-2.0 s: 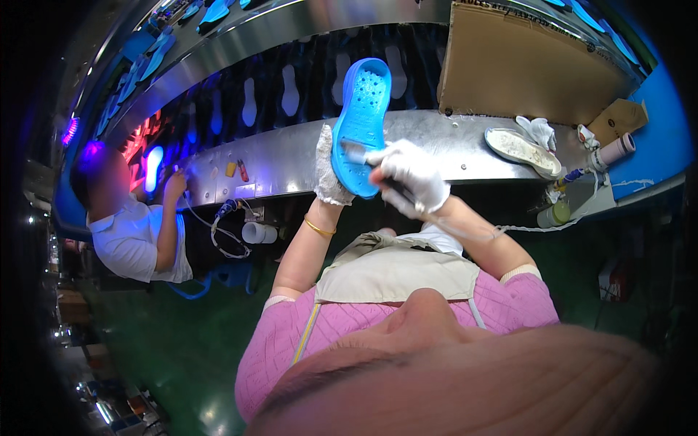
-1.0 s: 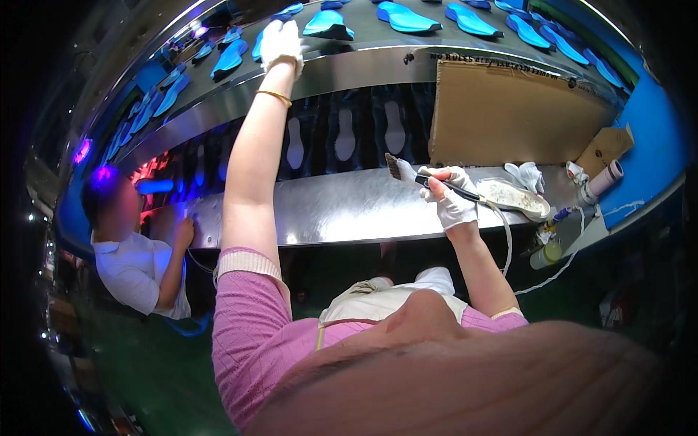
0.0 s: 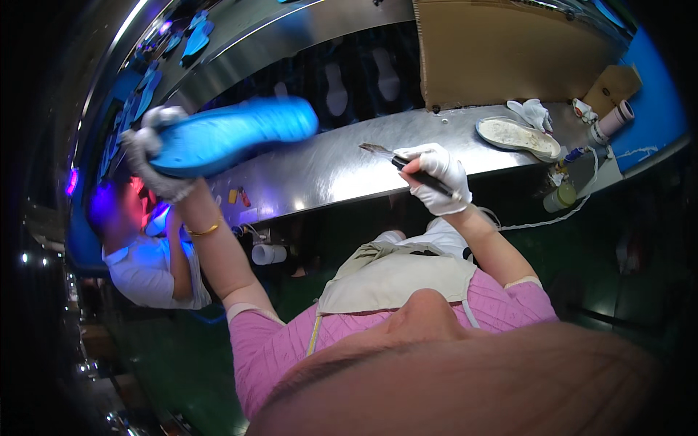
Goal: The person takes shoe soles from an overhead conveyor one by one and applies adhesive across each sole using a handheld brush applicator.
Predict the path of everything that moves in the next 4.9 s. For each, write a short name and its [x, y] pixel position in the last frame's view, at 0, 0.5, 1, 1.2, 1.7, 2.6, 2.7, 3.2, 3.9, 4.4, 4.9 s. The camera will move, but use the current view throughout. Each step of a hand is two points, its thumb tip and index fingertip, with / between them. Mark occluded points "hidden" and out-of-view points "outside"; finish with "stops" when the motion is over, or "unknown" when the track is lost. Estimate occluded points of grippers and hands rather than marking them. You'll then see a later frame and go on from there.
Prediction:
black-handled glue brush with hose: [410, 167] [382, 169] [362, 181] [357, 199] [400, 195] [379, 178] [381, 183] [377, 192] [381, 174] [397, 149] [395, 160]
blue shoe sole: [231, 133] [352, 212] [356, 196] [350, 196] [361, 208] [300, 157] [302, 156] [339, 141] [351, 154] [308, 145] [370, 186]
left hand: [121, 141]/[153, 156] [296, 174]/[344, 159] [298, 175]/[339, 155] [295, 173]/[336, 154] [318, 194]/[368, 182] [264, 182]/[319, 130] [263, 183]/[318, 131] [295, 156]/[345, 127] [341, 125]/[357, 136] [260, 137]/[302, 118] [338, 169]/[374, 158]
right hand: [406, 178]/[409, 168] [373, 175]/[379, 161] [351, 190]/[355, 178] [353, 202]/[350, 194] [392, 200]/[393, 196] [375, 178]/[375, 173] [373, 186]/[374, 182] [376, 198]/[376, 193] [382, 183]/[378, 180] [394, 157]/[397, 146] [384, 168]/[387, 158]

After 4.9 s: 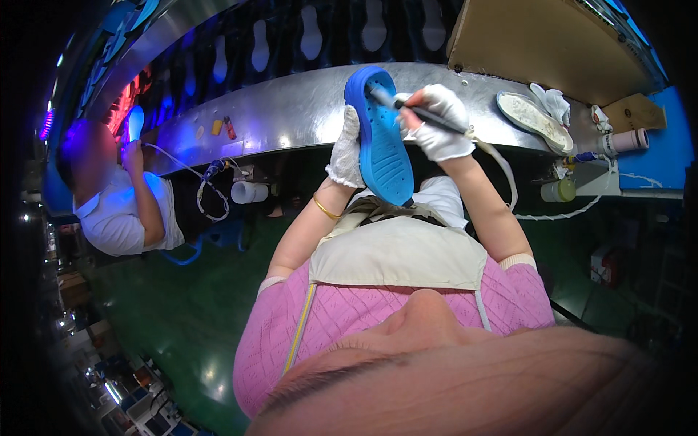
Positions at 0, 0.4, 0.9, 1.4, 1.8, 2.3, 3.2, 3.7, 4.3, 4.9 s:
black-handled glue brush with hose: [417, 111] [391, 159] [390, 169] [394, 146] [383, 145] [393, 154] [398, 128] [402, 118] [375, 142] [403, 109]
blue shoe sole: [380, 135] [357, 117] [349, 109] [358, 80] [339, 69] [334, 70] [387, 97] [370, 73] [356, 79] [364, 95]
left hand: [345, 110]/[386, 104] [319, 95]/[365, 86] [305, 85]/[354, 77] [311, 96]/[364, 81] [286, 95]/[347, 61] [280, 74]/[342, 49] [362, 71]/[383, 89] [322, 68]/[366, 69] [314, 89]/[355, 76] [321, 93]/[373, 87]
right hand: [401, 117]/[408, 107] [386, 154]/[381, 143] [379, 169]/[373, 156] [385, 151]/[388, 143] [377, 144]/[377, 138] [383, 161]/[384, 154] [392, 145]/[390, 138] [390, 122]/[394, 116] [371, 137]/[375, 131] [396, 111]/[401, 101]

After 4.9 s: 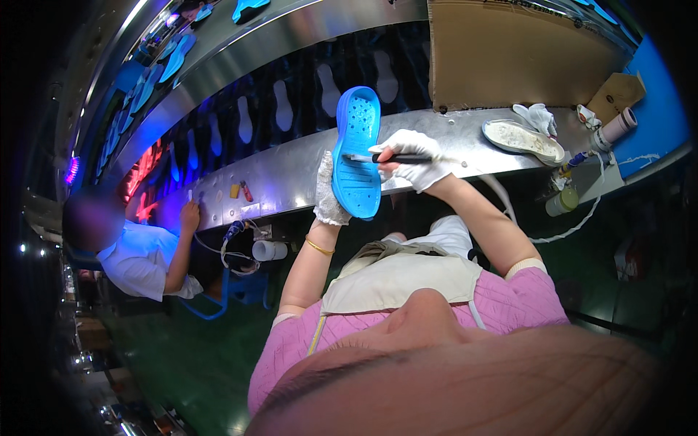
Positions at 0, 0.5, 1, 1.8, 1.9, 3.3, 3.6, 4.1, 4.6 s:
black-handled glue brush with hose: [389, 158] [399, 145] [427, 123] [429, 150] [432, 151] [369, 195] [391, 192] [371, 189] [373, 193]
blue shoe sole: [357, 152] [348, 118] [239, 4] hidden hidden hidden hidden hidden hidden
blue shoe sole: [177, 59] [177, 59] [177, 59] [220, 46] [236, 55] [353, 203] [357, 206] [316, 162] [303, 151]
left hand: [320, 154]/[363, 143] [311, 117]/[347, 108] outside [157, 76]/[182, 63] [152, 88]/[184, 73] [296, 174]/[339, 160] [318, 197]/[366, 186] [272, 176]/[329, 139] [261, 184]/[323, 132]
right hand: [384, 161]/[386, 151] [399, 157]/[394, 154] [421, 142]/[424, 135] [428, 155]/[431, 144] [427, 155]/[431, 144] [359, 204]/[359, 198] [384, 200]/[385, 196] [363, 196]/[362, 192] [368, 202]/[369, 194]

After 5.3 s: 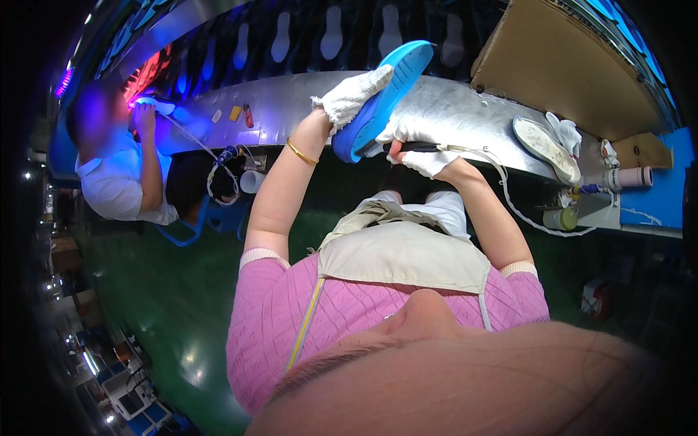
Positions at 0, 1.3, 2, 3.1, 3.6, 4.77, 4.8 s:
black-handled glue brush with hose: [401, 147] [416, 129] [394, 165] [409, 149] [405, 140] [435, 111] [439, 106]
blue shoe sole: [382, 102] [383, 132] [360, 108] [362, 71] [387, 72] [410, 102] [411, 103]
left hand: [390, 73]/[393, 88] [348, 105]/[383, 98] [320, 90]/[364, 82] [314, 81]/[374, 63] [339, 63]/[379, 68] [384, 77]/[419, 93] [382, 78]/[421, 94]
right hand: [397, 158]/[397, 155] [404, 131]/[412, 119] [386, 170]/[384, 162] [400, 157]/[400, 149] [400, 147]/[403, 137] [432, 115]/[435, 107] [433, 111]/[436, 104]

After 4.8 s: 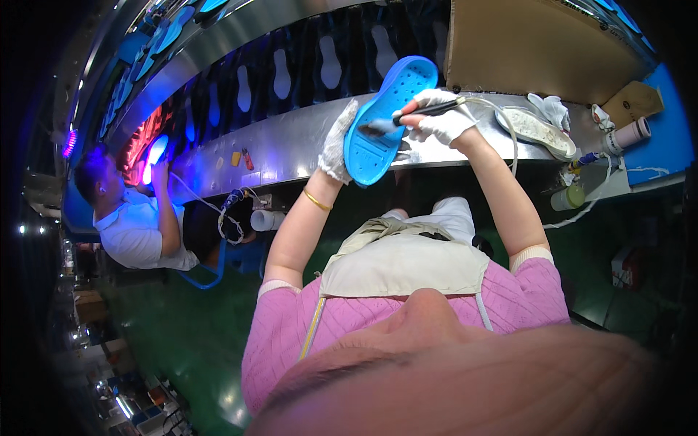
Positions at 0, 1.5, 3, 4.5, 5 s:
black-handled glue brush with hose: [408, 117] [438, 104] [372, 130] [371, 175] [382, 155]
blue shoe sole: [384, 120] outside hidden hidden hidden
blue shoe sole: hidden [169, 26] [347, 182] [313, 134] [296, 122]
left hand: [350, 103]/[391, 109] outside [291, 151]/[340, 126] [275, 146]/[338, 109] [257, 153]/[319, 96]
right hand: [403, 123]/[405, 116] [434, 117]/[439, 111] [365, 137]/[370, 126] [368, 175]/[369, 170] [377, 163]/[381, 154]

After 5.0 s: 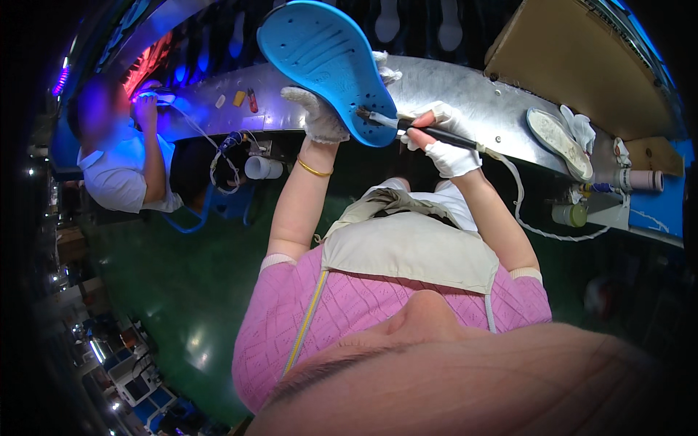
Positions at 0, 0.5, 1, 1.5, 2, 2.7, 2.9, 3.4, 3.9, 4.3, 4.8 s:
black-handled glue brush with hose: [417, 129] [412, 132] [429, 113] [450, 105] [429, 132] [424, 139] [408, 149] [413, 147] [426, 130] [424, 162] [413, 129]
blue shoe sole: [332, 70] [400, 78] [396, 89] [354, 79] [401, 123] [379, 97] [375, 95] [380, 67] [381, 63] [379, 55] [414, 74]
left hand: [274, 97]/[361, 47] [381, 59]/[398, 67] [399, 52]/[404, 72] [306, 42]/[355, 44] [363, 88]/[406, 88] [331, 68]/[387, 65] [328, 62]/[384, 60] [324, 80]/[397, 63] [318, 74]/[389, 54] [321, 52]/[385, 42] [375, 48]/[403, 66]
right hand: [410, 135]/[416, 127] [410, 146]/[408, 140] [424, 127]/[423, 122] [438, 112]/[445, 102] [418, 129]/[425, 112] [407, 150]/[408, 135] [403, 152]/[403, 144] [408, 149]/[409, 139] [420, 128]/[418, 126] [412, 163]/[413, 156] [408, 141]/[407, 132]

